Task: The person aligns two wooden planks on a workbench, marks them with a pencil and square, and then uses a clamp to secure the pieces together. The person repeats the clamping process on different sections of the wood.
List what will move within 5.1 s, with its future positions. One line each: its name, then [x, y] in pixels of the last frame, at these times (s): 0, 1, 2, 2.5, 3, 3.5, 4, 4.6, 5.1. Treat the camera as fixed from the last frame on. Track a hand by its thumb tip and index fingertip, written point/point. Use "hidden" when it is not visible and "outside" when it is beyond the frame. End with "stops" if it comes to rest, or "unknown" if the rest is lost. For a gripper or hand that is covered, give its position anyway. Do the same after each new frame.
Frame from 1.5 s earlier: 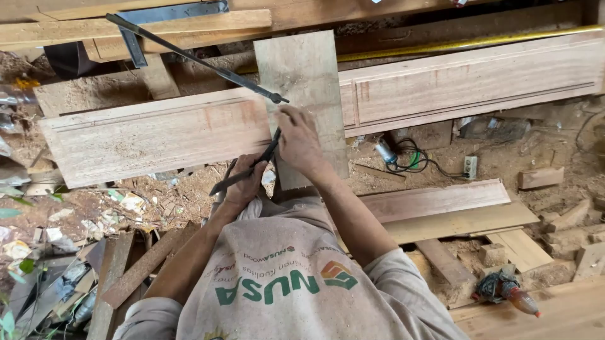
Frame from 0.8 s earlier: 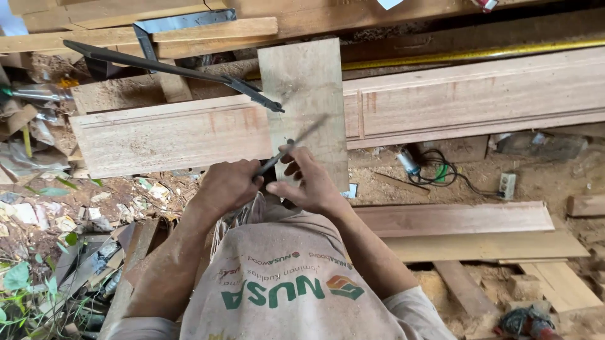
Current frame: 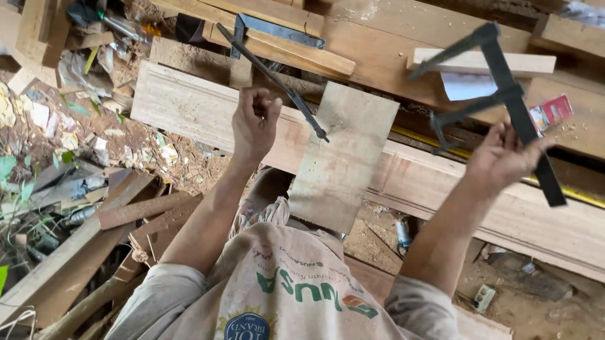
black metal F-clamp: [507, 94] [394, 12] stops
long black metal F-clamp: [279, 83] [299, 81] [292, 104] [301, 101] [289, 96] [294, 103] [289, 96] [327, 65] [308, 39]
rectangular plywood board: [343, 158] [343, 158] [343, 158] [340, 156] [332, 153] [340, 157] [349, 162] [442, 168] [359, 76]
left hand: [276, 101]/[267, 97] [311, 99]/[299, 83] [304, 96]/[300, 97] [305, 94]/[303, 95] [305, 87]/[302, 91] [306, 86]/[298, 95] [304, 81]/[284, 99] [334, 43]/[327, 55] [293, 26]/[315, 45]
right hand: [552, 142]/[552, 122] [285, 121]/[303, 113] [319, 133]/[315, 126] [339, 189]/[360, 192] [309, 133]/[313, 133] [349, 183]/[375, 187] [351, 208]/[350, 215] [394, 229]/[386, 232] [366, 111]/[359, 112]

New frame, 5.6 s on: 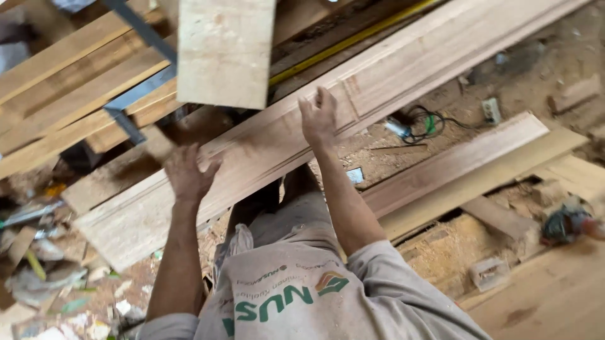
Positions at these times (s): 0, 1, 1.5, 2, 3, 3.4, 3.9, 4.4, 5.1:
rectangular plywood board: [225, 40] [225, 40] [225, 40] [225, 40] [225, 40] [225, 40] [225, 40] [218, 33] [264, 153]
long grooved wooden plank: [345, 101] [368, 130] [338, 146] [320, 120] [267, 142] [281, 139] [284, 133] [244, 147] [244, 147]
left hand: [220, 163]/[197, 144] [241, 256]/[223, 262] [184, 213]/[162, 228] [190, 175]/[164, 167] [105, 246]/[107, 256] [111, 243]/[110, 255] [145, 219]/[118, 239] [191, 180]/[163, 186] [232, 152]/[213, 146]
right hand: [299, 98]/[319, 86] [353, 137]/[349, 137] [363, 146]/[355, 136] [369, 132]/[368, 135] [377, 119]/[371, 117] [372, 114]/[375, 116] [302, 94]/[314, 89] [239, 51]/[259, 53] [309, 167]/[312, 156]

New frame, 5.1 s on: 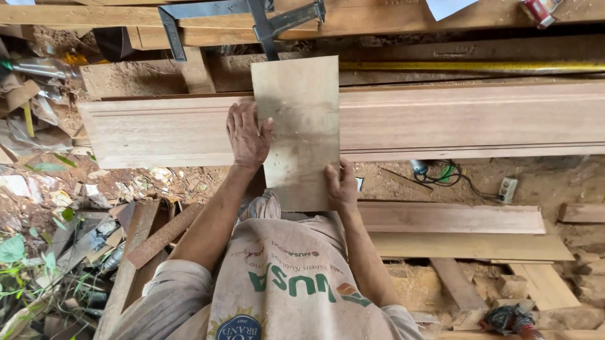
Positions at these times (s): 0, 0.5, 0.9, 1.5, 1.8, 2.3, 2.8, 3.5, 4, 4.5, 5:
long black metal F-clamp: [267, 30] [267, 30] [267, 30] [267, 30] [264, 16] [278, 17] [317, 1] [318, 10] stops
rectangular plywood board: [299, 134] [442, 115] [529, 108] [496, 107] stops
thin wooden strip: [132, 16] [132, 16] [132, 16] [132, 16] [116, 19] [79, 11] [81, 14] [68, 24] outside [53, 147] [155, 133]
metal try square: [194, 10] [194, 10] [194, 10] [194, 10] [194, 10] [194, 10] [194, 10] [209, 26] outside outside outside
left hand: [270, 119]/[255, 103] [273, 100]/[258, 86] [262, 60]/[244, 46] [118, 43]/[105, 55] [96, 21]/[107, 33] [79, 9]/[86, 29] [77, 13]/[83, 26] [64, 18]/[67, 38] outside [5, 163]/[11, 162] [144, 132]/[152, 143]
right hand: [331, 166]/[339, 157] [440, 175]/[445, 169] [526, 150]/[510, 157] [350, 71]/[355, 60] [248, 33]/[269, 13] [265, 23]/[270, 12] [298, 8]/outside [220, 23]/[227, 11] outside [218, 50]/[221, 41] [268, 143]/[270, 122]

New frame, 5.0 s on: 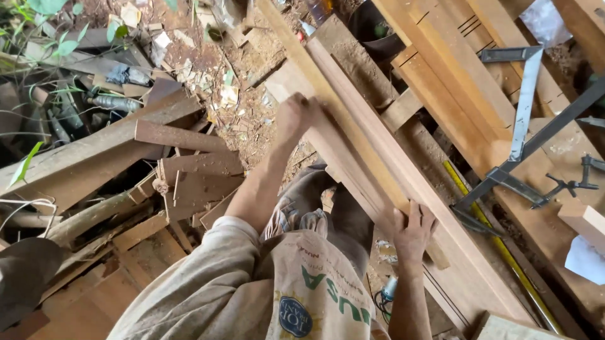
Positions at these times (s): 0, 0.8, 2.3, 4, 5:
thin wooden strip: [345, 123] [356, 128] [352, 114] [429, 199] [418, 186]
left hand: [317, 99]/[308, 108] [339, 113]/[347, 89] [357, 130]/[363, 108] [438, 243]/[444, 224] [435, 240]/[441, 223]
right hand: [394, 212]/[411, 202] [414, 212]/[429, 206] [431, 232]/[452, 228] outside [469, 279]/[472, 278]

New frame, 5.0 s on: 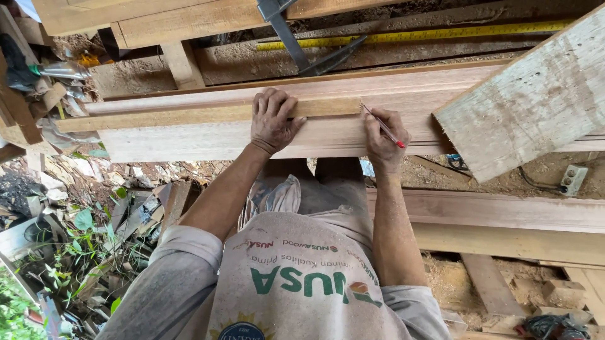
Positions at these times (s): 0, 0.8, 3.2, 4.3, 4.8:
long grooved wooden plank: [378, 113] [378, 113] [378, 113] [355, 154] [340, 164]
thin wooden strip: [213, 114] [212, 115] [165, 77] [158, 72] [158, 72]
metal try square: hidden hidden hidden [269, 107] [265, 94]
red-tipped pencil: [384, 127] [382, 128] hidden [356, 98] [374, 89]
left hand: [306, 119]/[296, 101] [306, 120]/[296, 101] [198, 67]/[170, 46] [258, 137]/[252, 124] [256, 141]/[246, 124]
right hand: [368, 115]/[370, 111] [370, 116]/[371, 114] [167, 87]/[174, 85] [348, 98]/[350, 77] [363, 88]/[368, 73]

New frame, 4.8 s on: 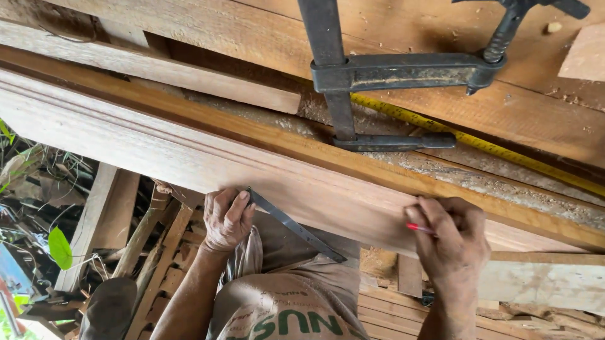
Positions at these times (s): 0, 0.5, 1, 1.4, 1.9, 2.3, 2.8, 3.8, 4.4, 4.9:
long grooved wooden plank: [336, 196] [358, 181] [403, 151] stops
metal try square: [284, 219] [276, 218] [341, 221] [385, 213] [387, 220] [387, 213] stops
red-tipped pencil: [421, 229] [422, 246] [351, 265] [378, 259] [380, 256] [382, 248] [384, 253] [386, 258] [386, 252] [383, 253]
left hand: [250, 204]/[243, 195] [250, 207]/[236, 192] [337, 196]/[353, 195] [394, 183]/[410, 169] [383, 234]/[411, 193] [382, 227]/[410, 192] [387, 231]/[403, 189] [391, 208]/[405, 187] [389, 239]/[405, 197] [386, 225]/[404, 194]
right hand: [408, 210]/[424, 198] [413, 245]/[415, 257] [336, 256]/[335, 247] [361, 253]/[356, 248] [363, 253]/[360, 251] [365, 245]/[362, 243] [366, 248]/[361, 250] [365, 252]/[362, 251] [367, 246]/[363, 249] [365, 246]/[361, 250]

